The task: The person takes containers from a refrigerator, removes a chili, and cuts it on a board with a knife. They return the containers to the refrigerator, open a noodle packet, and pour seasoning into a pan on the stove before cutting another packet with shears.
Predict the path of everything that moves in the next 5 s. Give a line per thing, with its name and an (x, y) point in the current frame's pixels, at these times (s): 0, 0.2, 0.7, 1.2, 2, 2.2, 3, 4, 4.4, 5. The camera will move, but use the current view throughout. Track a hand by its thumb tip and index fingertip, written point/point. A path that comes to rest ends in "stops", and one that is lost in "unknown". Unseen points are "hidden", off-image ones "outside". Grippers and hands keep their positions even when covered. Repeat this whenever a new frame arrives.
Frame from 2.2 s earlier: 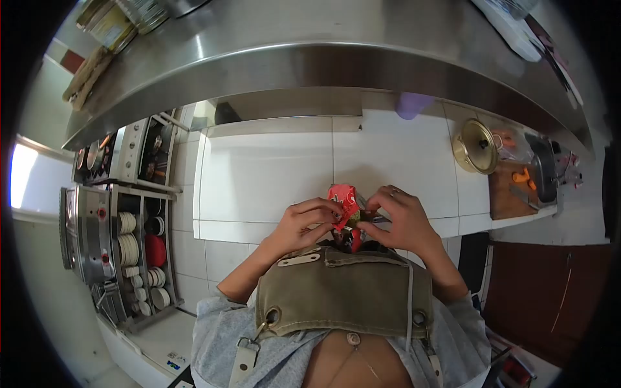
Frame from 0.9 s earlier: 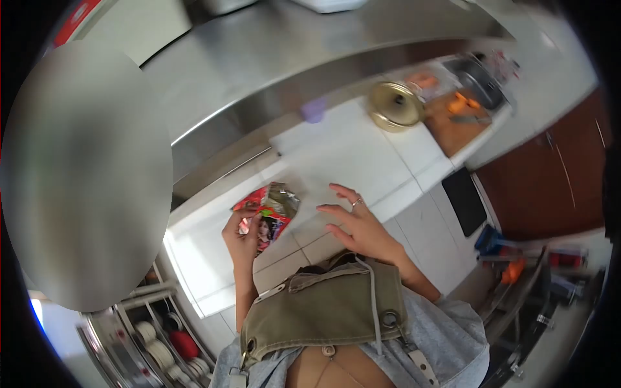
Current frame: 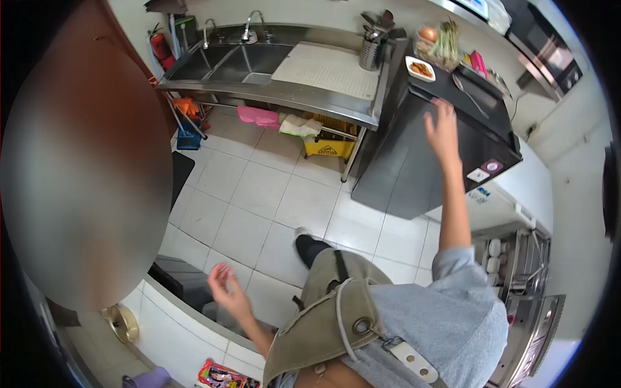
black refrigerator door: (427, 160) (436, 154) (454, 146) (469, 193) (468, 241) stops
large clear container of chilies and garlic: hidden hidden hidden (455, 126) (443, 156) (442, 156) (428, 170) (330, 164) (284, 109) (297, 80)
clear lid with white ring handle: hidden hidden hidden hidden (434, 162) (433, 163) (416, 184) (323, 192) (289, 118) (299, 82)
small four-compartment vegetable container: hidden hidden hidden hidden hidden hidden (435, 168) (372, 172) (358, 106) (353, 92)
left hand: (229, 273)/(220, 265) (266, 256)/(258, 247) (329, 158)/(324, 145) (379, 187)/(384, 182) (424, 159)/(419, 165) (420, 161)/(418, 164) (406, 185)/(405, 184) (293, 195)/(298, 191) (255, 141)/(259, 138) (271, 95)/(276, 97)
right hand: (428, 115)/(435, 101) (434, 110)/(443, 103) (446, 134)/(447, 136) (484, 211)/(478, 222) (395, 270)/(389, 265) (409, 221)/(405, 218) (432, 179)/(431, 182) (386, 200)/(382, 199) (362, 126)/(361, 125) (356, 105)/(356, 108)

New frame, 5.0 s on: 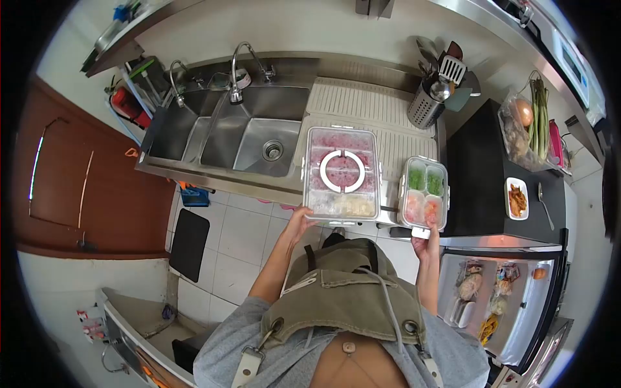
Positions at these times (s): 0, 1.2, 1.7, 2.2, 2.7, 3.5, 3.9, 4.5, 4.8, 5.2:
clear lid with white ring handle: (342, 172) (344, 172) (332, 94) (343, 88) (349, 92) stops
small four-compartment vegetable container: (424, 194) (402, 183) stops
single red chili: hidden hidden hidden hidden hidden hidden hidden (346, 162) (340, 154) (297, 173)
left hand: (310, 210)/(315, 205) (297, 160)/(301, 162) (263, 161)/(273, 158) (206, 226)/(211, 221) (208, 217)/(213, 214) (206, 232)/(211, 228) (217, 219)/(223, 216) (228, 227)/(233, 222) (237, 206)/(244, 202) (290, 164)/(297, 159)
right hand: (429, 221)/(427, 218) (352, 207)/(347, 215) (367, 59)/(361, 65) (355, 41)/(348, 44) (362, 48)/(353, 52) (362, 60)/(356, 61) (350, 163)/(347, 160) (348, 166)/(351, 162) (347, 163)/(345, 165) (311, 192)/(307, 194)

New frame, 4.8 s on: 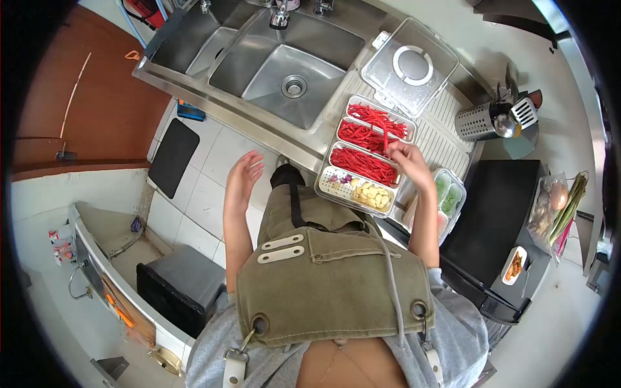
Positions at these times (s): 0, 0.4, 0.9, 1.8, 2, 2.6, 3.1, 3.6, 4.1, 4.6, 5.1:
single red chili: (386, 139) (338, 150) (328, 177) (337, 195) (336, 198) (328, 194) (327, 195) (266, 200) (165, 218) (141, 303) (137, 325)
left hand: (247, 158)/(255, 152) (338, 142)/(345, 134) (325, 180)/(328, 178) (324, 196)/(325, 195) (324, 195)/(323, 194) (317, 191)/(318, 189) (318, 196)/(320, 190) (264, 209)/(268, 201) (168, 230)/(168, 223) (145, 306)/(144, 305) (139, 327)/(137, 327)
right hand: (390, 153)/(386, 152) (346, 178)/(339, 176) (335, 179)/(333, 173) (352, 200)/(350, 199) (351, 205)/(348, 202) (340, 203)/(339, 202) (335, 201)/(335, 199) (273, 196)/(278, 195) (163, 215)/(168, 210) (123, 257)/(125, 256) (111, 294)/(112, 302)

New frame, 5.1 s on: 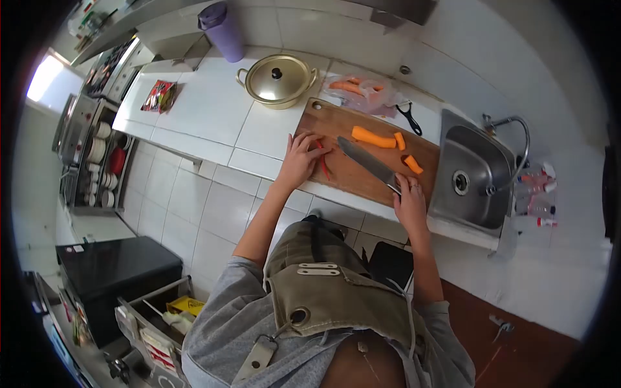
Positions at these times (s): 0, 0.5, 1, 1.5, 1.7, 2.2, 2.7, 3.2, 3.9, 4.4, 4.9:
single red chili: (322, 158) (341, 159) (343, 156) (339, 154) stops
steel kitchen knife: (374, 167) (373, 166) (368, 184) (357, 175) (351, 175) (357, 171) (354, 165) (356, 174) (354, 172) (346, 165) (350, 173)
left hand: (316, 156)/(325, 149) (334, 157)/(336, 151) (334, 155)/(335, 151) (332, 154)/(334, 150) stops
right hand: (398, 194)/(400, 177) (394, 201)/(393, 181) (388, 227)/(384, 199) (373, 210)/(370, 185) (364, 206)/(362, 183) (374, 199)/(367, 180) (370, 189)/(364, 171) (374, 203)/(367, 183) (376, 200)/(364, 179) (363, 198)/(356, 172) (364, 202)/(360, 180)

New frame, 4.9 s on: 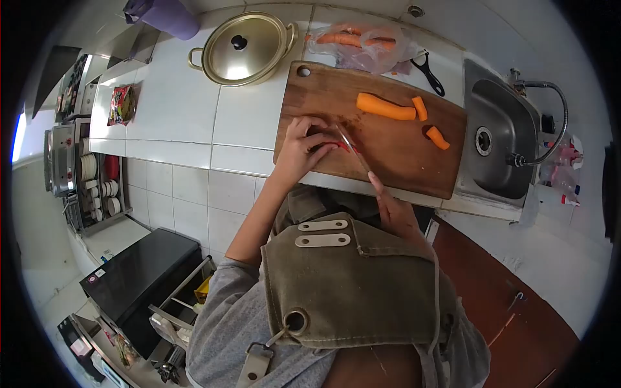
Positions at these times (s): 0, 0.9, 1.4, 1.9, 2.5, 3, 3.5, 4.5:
single red chili: (341, 145) (334, 146) (332, 146) (333, 148) (331, 145) (328, 145) (336, 139) (306, 127)
steel kitchen knife: (360, 159) (355, 163) (353, 164) (353, 165) (349, 161) (340, 154) (387, 156) (396, 146)
left hand: (331, 146)/(332, 138) (329, 148)/(331, 142) (324, 148)/(327, 143) (324, 149)/(327, 142) (325, 148)/(324, 142) (322, 148)/(325, 142) (328, 144)/(332, 136) (304, 134)/(303, 127)
right hand: (381, 198)/(374, 173) (382, 201)/(371, 176) (378, 202)/(371, 179) (380, 204)/(370, 177) (374, 195)/(364, 172) (360, 188)/(357, 164) (399, 202)/(397, 177) (389, 161)/(389, 147)

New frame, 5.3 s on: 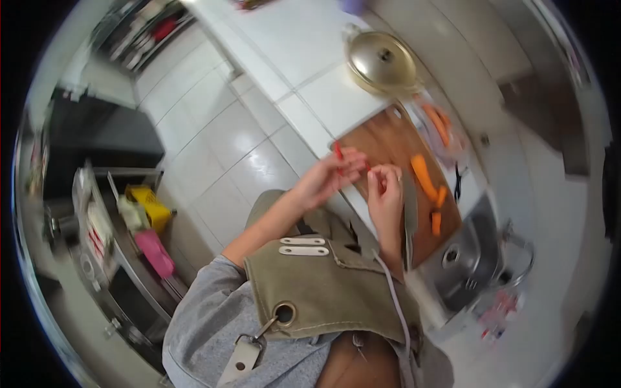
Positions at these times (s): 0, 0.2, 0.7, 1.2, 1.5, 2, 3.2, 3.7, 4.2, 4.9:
clear lid with white ring handle: hidden (88, 267) (88, 267) (88, 267) (88, 267) (88, 267) (73, 272) (76, 235) (91, 238) (95, 236)
small four-compartment vegetable container: (83, 189) (83, 189) (83, 189) (83, 189) (83, 189) (81, 193) (66, 207) (64, 212) stops
single red chili: (338, 151) (296, 156) (118, 159) (93, 232) (84, 245) hidden hidden hidden hidden hidden
left hand: (345, 159)/(355, 150) (301, 161)/(313, 151) (121, 154)/(121, 156) (92, 226)/(93, 226) (84, 241)/(84, 242) (94, 257)/(92, 261) (81, 282)/(81, 285) (69, 258)/(67, 258) (96, 258)/(92, 262) (99, 254)/(95, 260)
right hand: (370, 175)/(375, 174) (309, 167)/(313, 164) (141, 144)/(136, 138) (66, 153)/(64, 153) (66, 162)/(65, 163) (79, 177)/(84, 178) (63, 195)/(65, 194) (67, 218)/(73, 222) (78, 224)/(81, 221) (82, 222)/(84, 220)

